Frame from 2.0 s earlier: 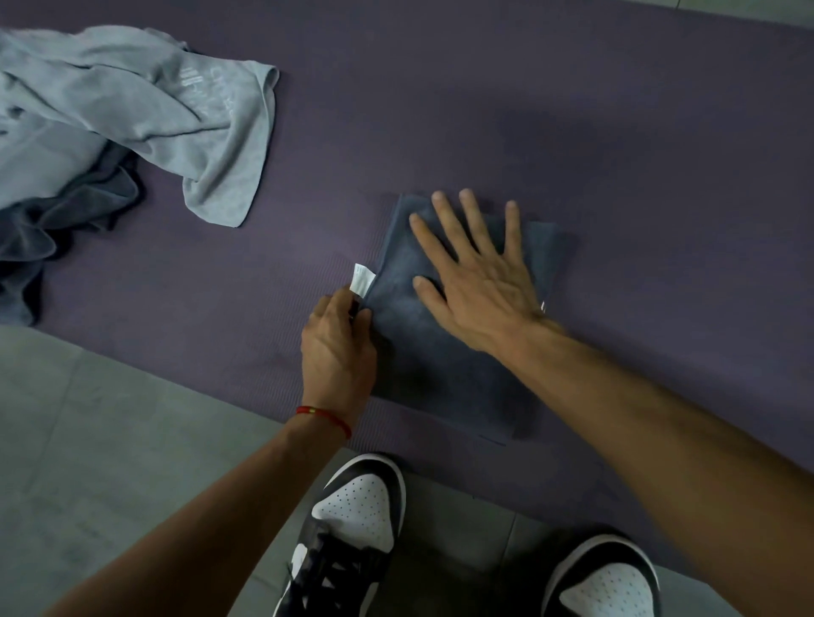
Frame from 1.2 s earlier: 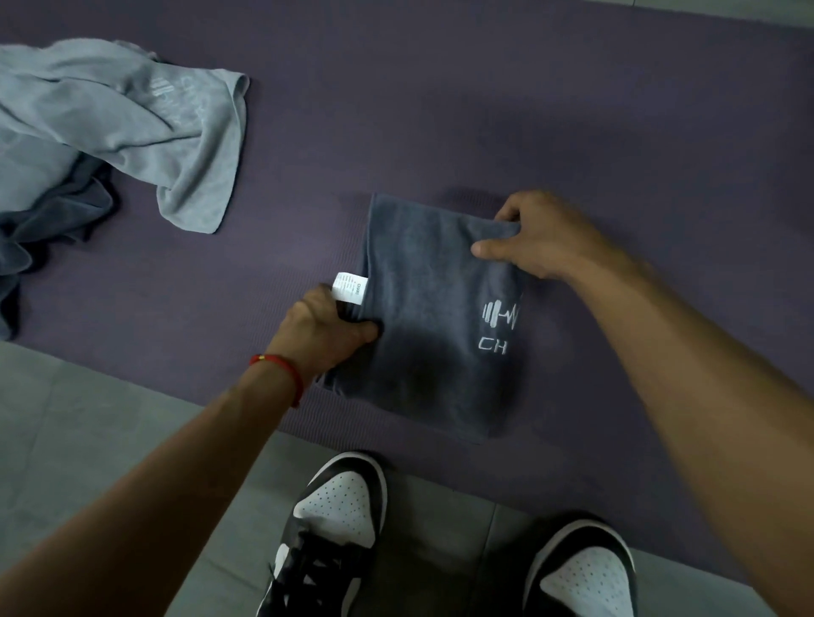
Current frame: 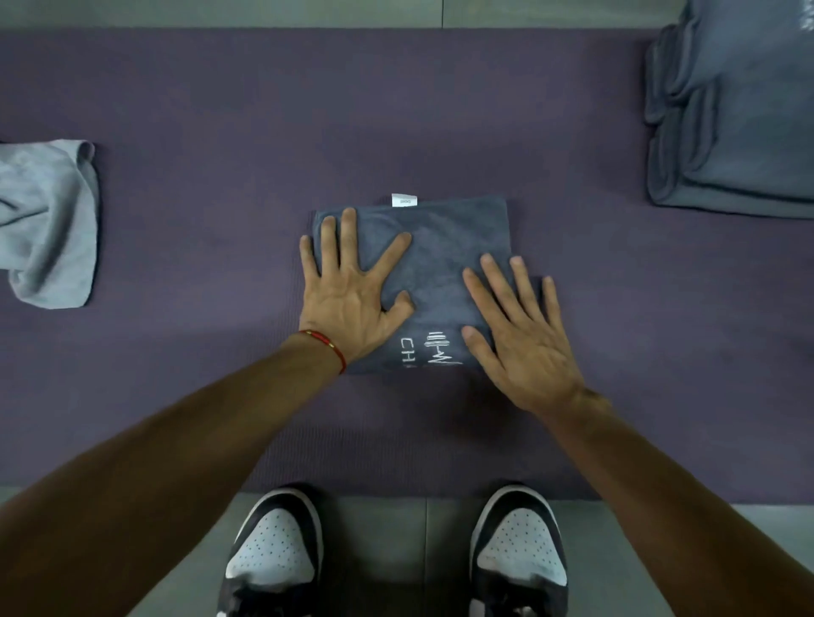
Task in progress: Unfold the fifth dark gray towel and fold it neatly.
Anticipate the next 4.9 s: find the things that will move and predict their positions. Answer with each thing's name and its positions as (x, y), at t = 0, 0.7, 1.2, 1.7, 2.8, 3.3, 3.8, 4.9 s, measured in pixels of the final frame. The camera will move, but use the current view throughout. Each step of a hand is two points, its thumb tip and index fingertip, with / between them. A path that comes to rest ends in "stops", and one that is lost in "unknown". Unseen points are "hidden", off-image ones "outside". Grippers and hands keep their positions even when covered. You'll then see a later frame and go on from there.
folded dark gray towel with white logo: (415, 282) (415, 283) (415, 283) (419, 337) (412, 296) (424, 300) (407, 302) outside
left hand: (405, 291)/(398, 236) (387, 376)/(401, 318) (356, 349)/(355, 313) (334, 382)/(329, 371) (330, 271)/(300, 262) (390, 287)/(385, 248) (348, 292)/(308, 272) outside
right hand: (470, 327)/(476, 271) (495, 350)/(472, 315) (510, 340)/(494, 304) (509, 374)/(510, 360) (388, 290)/(392, 247) (460, 280)/(493, 238) (453, 283)/(517, 245) outside

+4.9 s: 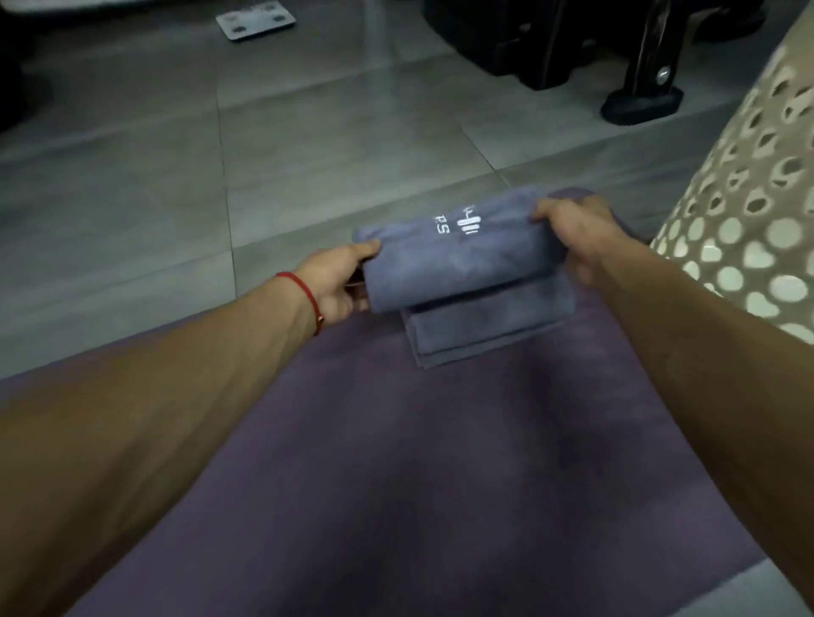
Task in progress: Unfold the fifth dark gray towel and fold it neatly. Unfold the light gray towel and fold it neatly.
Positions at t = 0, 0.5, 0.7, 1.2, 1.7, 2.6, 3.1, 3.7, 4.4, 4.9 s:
folded dark gray towel with white logo: (460, 249) (452, 233) (447, 229) (448, 237) (450, 230) stops
light gray towel: outside outside outside outside outside outside outside outside (22, 546) (208, 442)
left hand: (383, 246)/(388, 251) (394, 223)/(394, 240) (399, 212)/(377, 226) (434, 243)/(436, 213) (436, 226)/(433, 193) unknown
right hand: (528, 211)/(537, 211) (512, 199)/(524, 195) (496, 195)/(501, 165) (465, 233)/(460, 203) (463, 231)/(458, 195) unknown

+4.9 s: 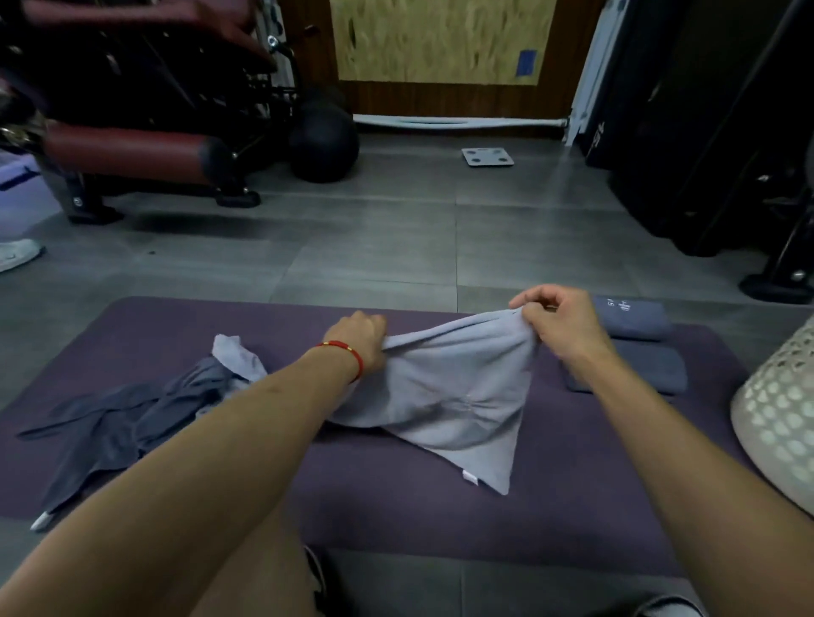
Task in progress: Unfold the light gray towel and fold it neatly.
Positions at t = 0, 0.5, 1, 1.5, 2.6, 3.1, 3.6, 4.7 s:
light gray towel: (420, 382) (423, 406) (452, 384) (431, 422) (547, 405) (565, 437) (545, 479) (543, 508)
left hand: (378, 352)/(377, 338) (465, 373)/(460, 359) (378, 345)/(382, 338) (440, 390)/(442, 379) (470, 335)/(472, 342) (501, 435)/(499, 440) (578, 453)/(579, 432) (629, 469)/(616, 454)
right hand: (531, 312)/(511, 309) (489, 371)/(481, 378) (560, 335)/(562, 353) (487, 380)/(479, 383) (780, 417)/(769, 402) (799, 525)/(799, 536) (753, 519)/(763, 530) (715, 458)/(725, 458)

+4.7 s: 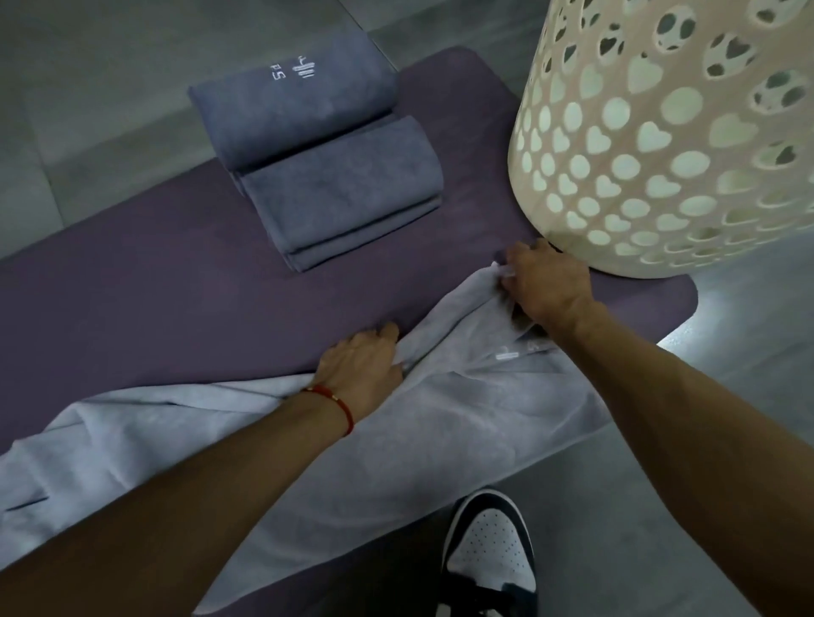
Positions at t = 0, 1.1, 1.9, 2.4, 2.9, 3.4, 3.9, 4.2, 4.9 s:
light gray towel: (343, 452) (301, 392) (323, 401) (323, 401) (311, 432) (272, 439) (203, 423) (199, 429) (169, 489)
left hand: (407, 360)/(389, 344) (401, 488)/(389, 450) (279, 572)/(316, 528) outside outside outside outside outside outside
right hand: (506, 266)/(517, 255) (583, 392)/(606, 381) (539, 425)/(528, 373) outside outside outside outside outside outside

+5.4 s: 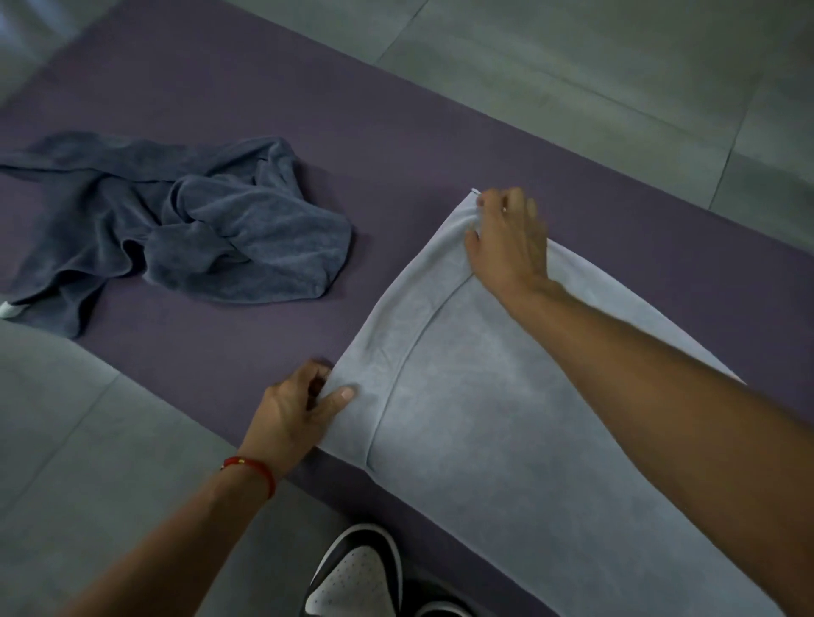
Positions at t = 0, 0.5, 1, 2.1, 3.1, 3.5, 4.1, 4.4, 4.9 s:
light gray towel: (547, 439) (560, 444) (567, 440) (572, 407) (661, 512) (661, 512) (670, 521) (731, 542) (726, 555)
left hand: (352, 384)/(334, 387) (321, 384)/(323, 389) (332, 385)/(328, 390) (363, 449)/(371, 404) outside/(746, 607) outside outside outside outside
right hand: (479, 227)/(485, 201) (477, 322)/(454, 318) (484, 261)/(484, 245) (398, 389)/(382, 343) outside outside outside outside outside

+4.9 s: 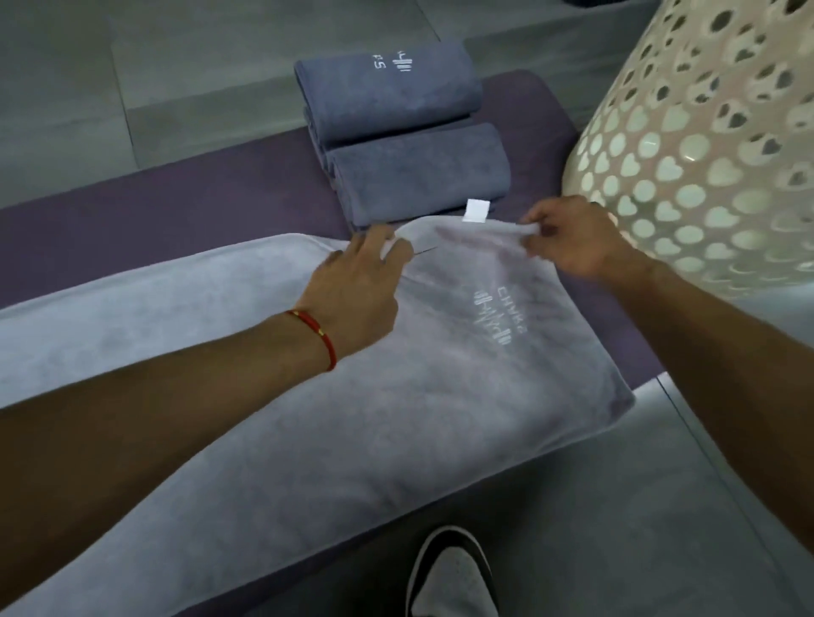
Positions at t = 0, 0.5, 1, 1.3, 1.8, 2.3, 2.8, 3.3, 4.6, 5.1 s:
light gray towel: (312, 401) (358, 389) (275, 421) (115, 512) (110, 459) (180, 442) (158, 449) (145, 440) (1, 463) hidden
left hand: (372, 289)/(398, 254) (502, 327)/(497, 302) (424, 274)/(416, 275) (37, 299)/(51, 311) outside outside/(4, 605) outside outside outside unknown
right hand: (527, 239)/(524, 229) (600, 383)/(616, 373) (546, 394)/(547, 398) (319, 510)/(321, 507) outside outside outside outside outside unknown

